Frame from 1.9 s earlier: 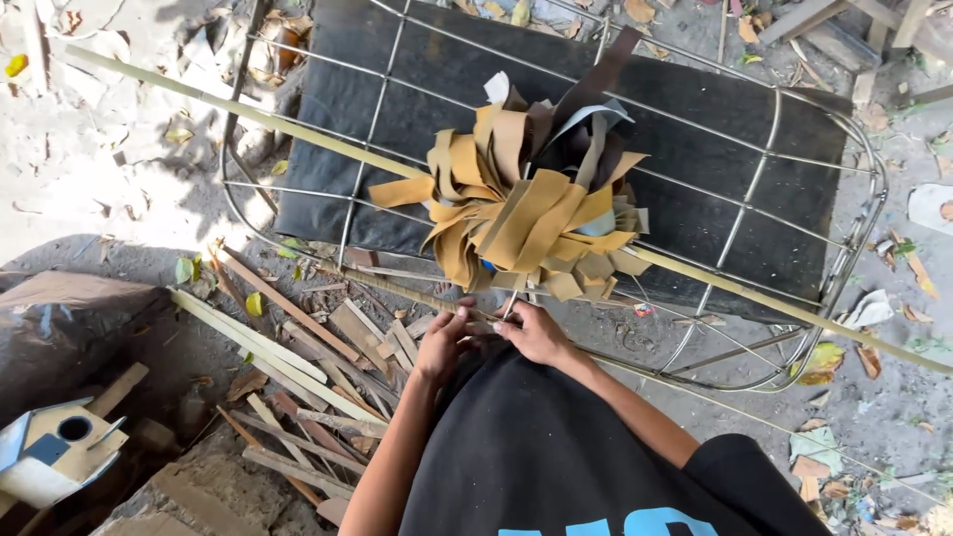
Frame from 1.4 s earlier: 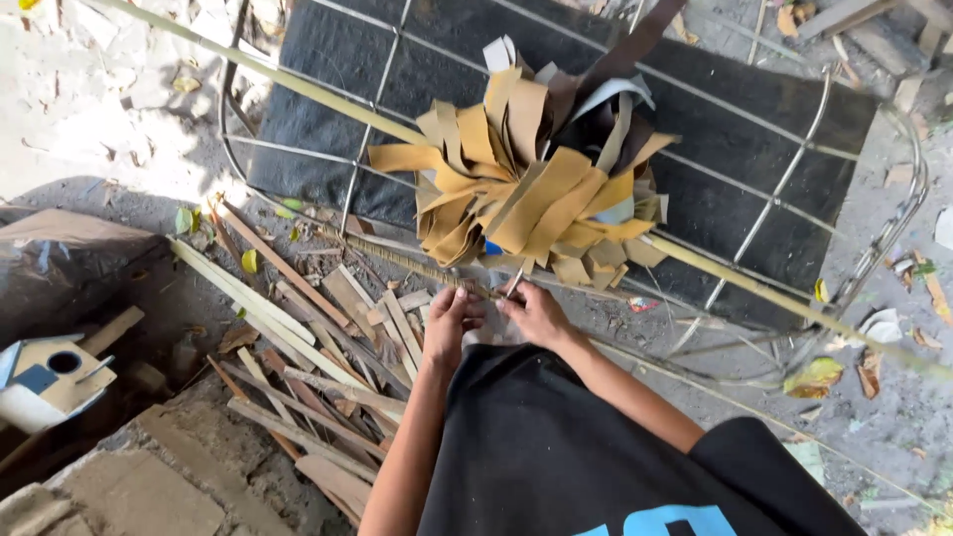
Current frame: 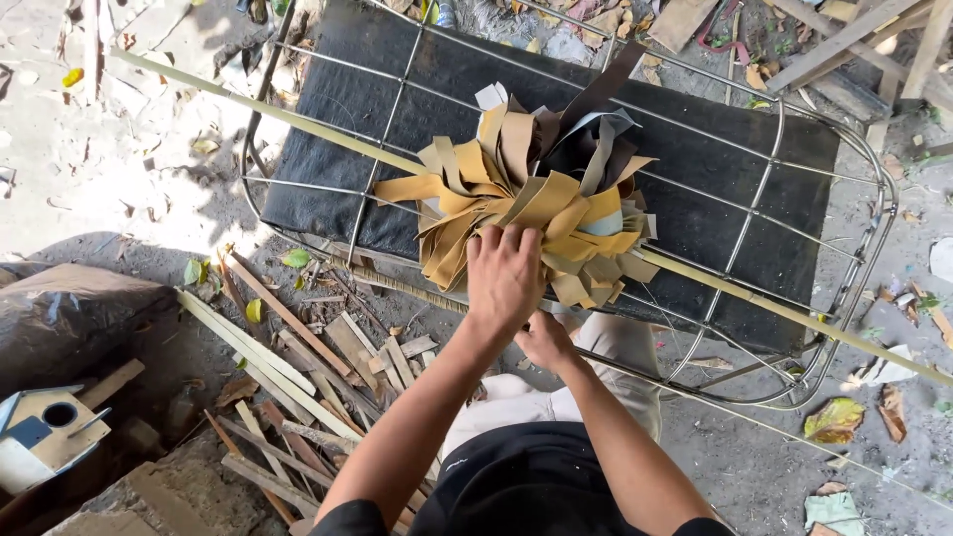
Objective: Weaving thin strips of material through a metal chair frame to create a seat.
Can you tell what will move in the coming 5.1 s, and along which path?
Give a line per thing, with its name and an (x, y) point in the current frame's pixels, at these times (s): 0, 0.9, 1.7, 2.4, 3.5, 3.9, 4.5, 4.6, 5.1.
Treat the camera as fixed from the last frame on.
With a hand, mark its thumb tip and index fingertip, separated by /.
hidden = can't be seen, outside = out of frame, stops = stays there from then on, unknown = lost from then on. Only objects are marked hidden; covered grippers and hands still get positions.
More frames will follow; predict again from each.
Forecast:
tan leather strip: (521, 208) (461, 168) (464, 339) (471, 324) (493, 316) (492, 331) (482, 338) (484, 322) (486, 317)
left hand: (537, 254)/(534, 235) (340, 159)/(322, 156) (477, 346)/(488, 354) (496, 327)/(498, 339) (494, 327)/(504, 342) (496, 330)/(504, 341) (471, 348)/(468, 376) (476, 331)/(472, 353) (480, 314)/(471, 317)
right hand: (517, 333)/(512, 332) (511, 326)/(510, 319) (505, 330)/(501, 319) (495, 316)/(493, 312) (505, 328)/(499, 317) (497, 321)/(504, 328) stops

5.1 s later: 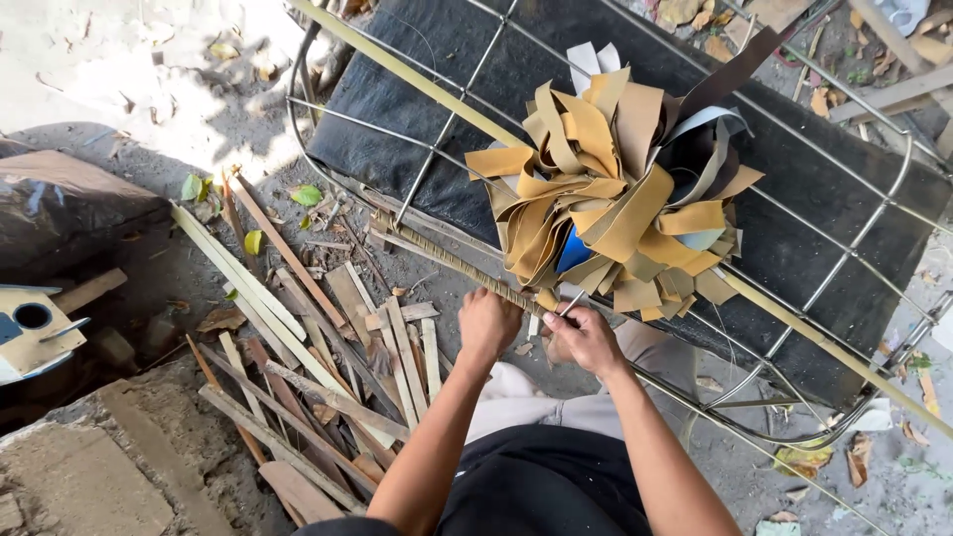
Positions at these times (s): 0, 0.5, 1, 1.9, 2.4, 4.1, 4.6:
tan leather strip: (530, 307) (554, 304) (529, 331) (543, 312) (555, 303) (543, 317) (538, 320)
left hand: (524, 303)/(510, 303) (559, 302)/(551, 309) (534, 367)/(543, 414) (535, 296)/(533, 289) (556, 323)/(541, 301) (531, 319)/(518, 322) (520, 329)/(531, 323)
right hand: (544, 317)/(545, 328) (552, 324)/(549, 323) (552, 318)/(547, 307) (555, 330)/(555, 330) (552, 328)/(554, 339) (546, 300)/(540, 330) (557, 306)/(556, 321)

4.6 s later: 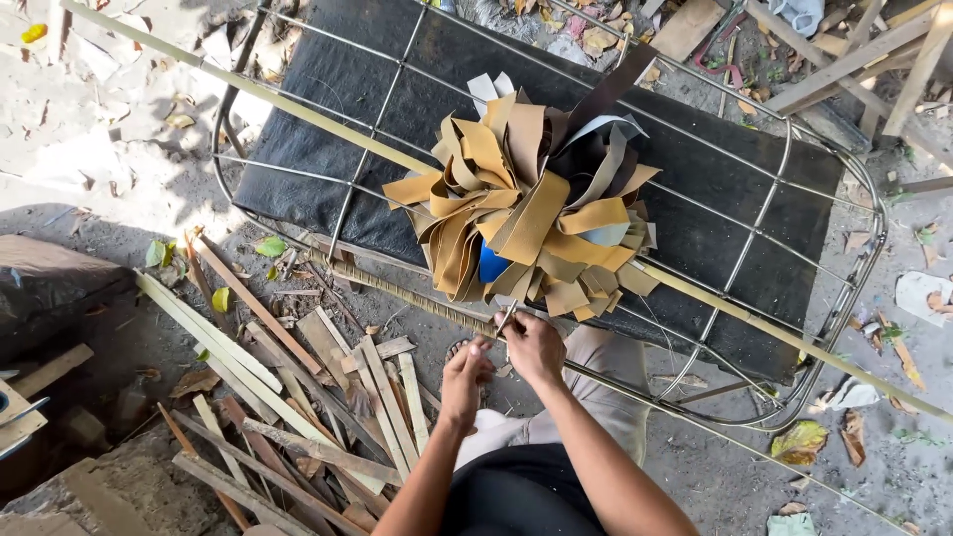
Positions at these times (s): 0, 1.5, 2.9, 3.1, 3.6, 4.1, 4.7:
tan leather strip: (487, 337) (487, 361) (534, 380) (507, 364) (504, 359) (517, 329) (536, 336)
left hand: (472, 348)/(483, 341) (478, 382)/(498, 408) (507, 335)/(515, 363) (505, 349)/(517, 370) (497, 384)/(513, 426) (516, 332)/(511, 322) (526, 348)/(519, 326)
right hand: (500, 320)/(503, 335) (493, 340)/(502, 347) (511, 405)/(513, 389) (537, 383)/(537, 368) (522, 349)/(521, 335) (521, 345)/(519, 350) (532, 353)/(539, 370)

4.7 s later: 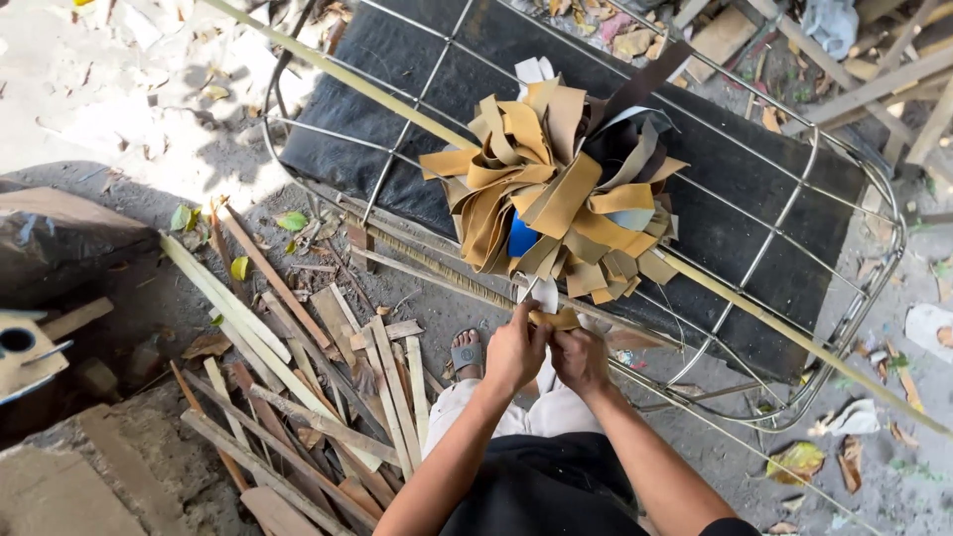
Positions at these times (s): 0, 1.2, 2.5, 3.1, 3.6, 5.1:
tan leather strip: (554, 319) (527, 324) (538, 322) (530, 319) (539, 313) (526, 323)
left hand: (545, 328)/(539, 307) (524, 341)/(527, 369) (550, 321)/(555, 350) (535, 324)/(533, 328) (531, 325)/(526, 310) (511, 327)/(505, 324)
right hand: (548, 336)/(553, 353) (541, 303)/(538, 324) (554, 332)/(541, 328) (538, 309)/(542, 342) (537, 320)/(545, 340) (541, 315)/(554, 346)

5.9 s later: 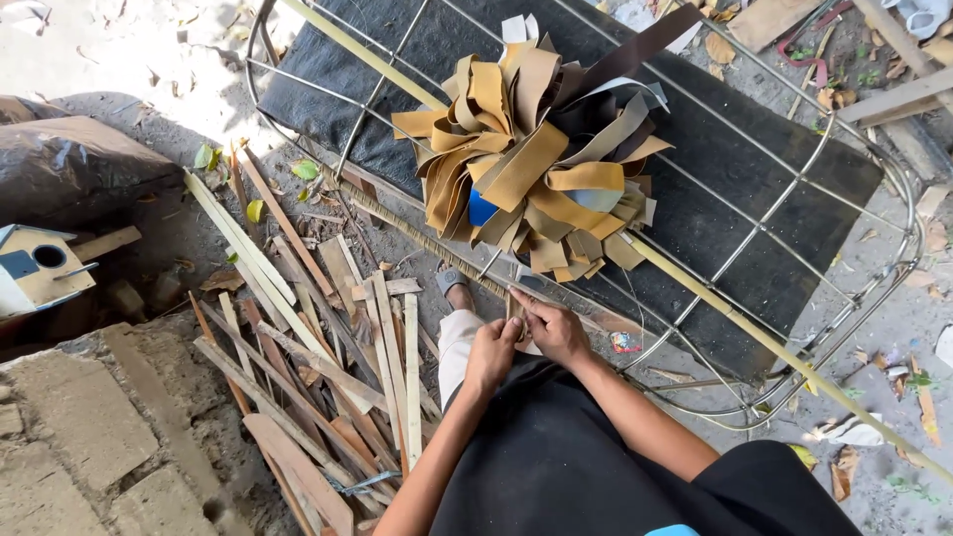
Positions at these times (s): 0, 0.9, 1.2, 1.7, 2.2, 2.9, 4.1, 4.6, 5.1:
left hand: (520, 319)/(522, 335) (518, 298)/(520, 298) (506, 299)/(510, 315) (515, 310)/(523, 325) (517, 321)/(522, 340) (517, 312)/(505, 316) outside unknown
right hand: (530, 315)/(513, 290) (516, 285)/(524, 319) (518, 298)/(523, 321) (530, 315)/(518, 294) (530, 311)/(522, 297) (523, 292)/(520, 310) (522, 302)/(524, 309) (517, 307)/(517, 304) (519, 303)/(518, 303)

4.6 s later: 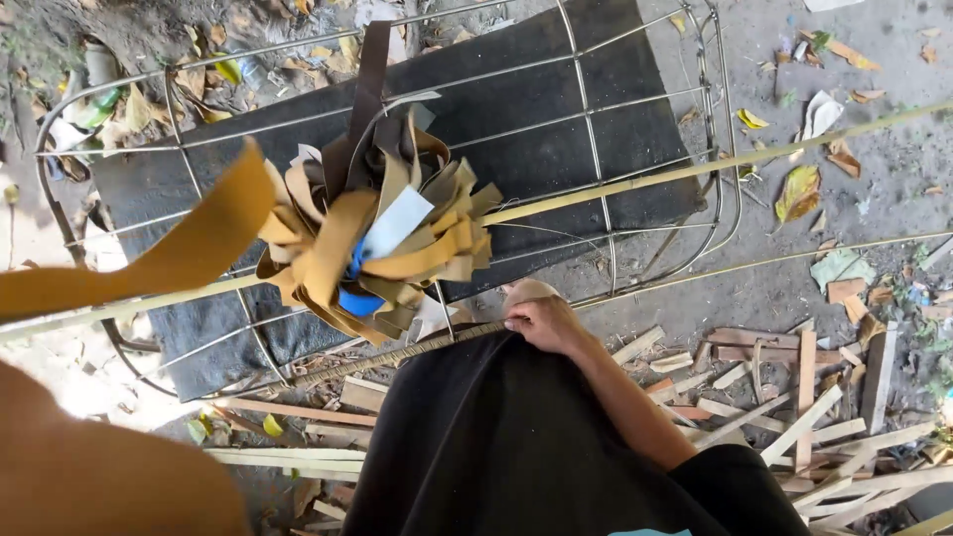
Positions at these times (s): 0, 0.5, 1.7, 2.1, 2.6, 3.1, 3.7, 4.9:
mustard leather strip: hidden hidden (517, 329) (519, 340) (451, 362) (492, 313) (520, 354) (513, 327)
right hand: (508, 327)/(506, 324) (506, 324)/(506, 322) (514, 310)/(519, 323) (510, 320)/(518, 325) (518, 315)/(526, 317) (515, 314)/(528, 325) (521, 319)/(512, 324) (523, 321)/(499, 319)

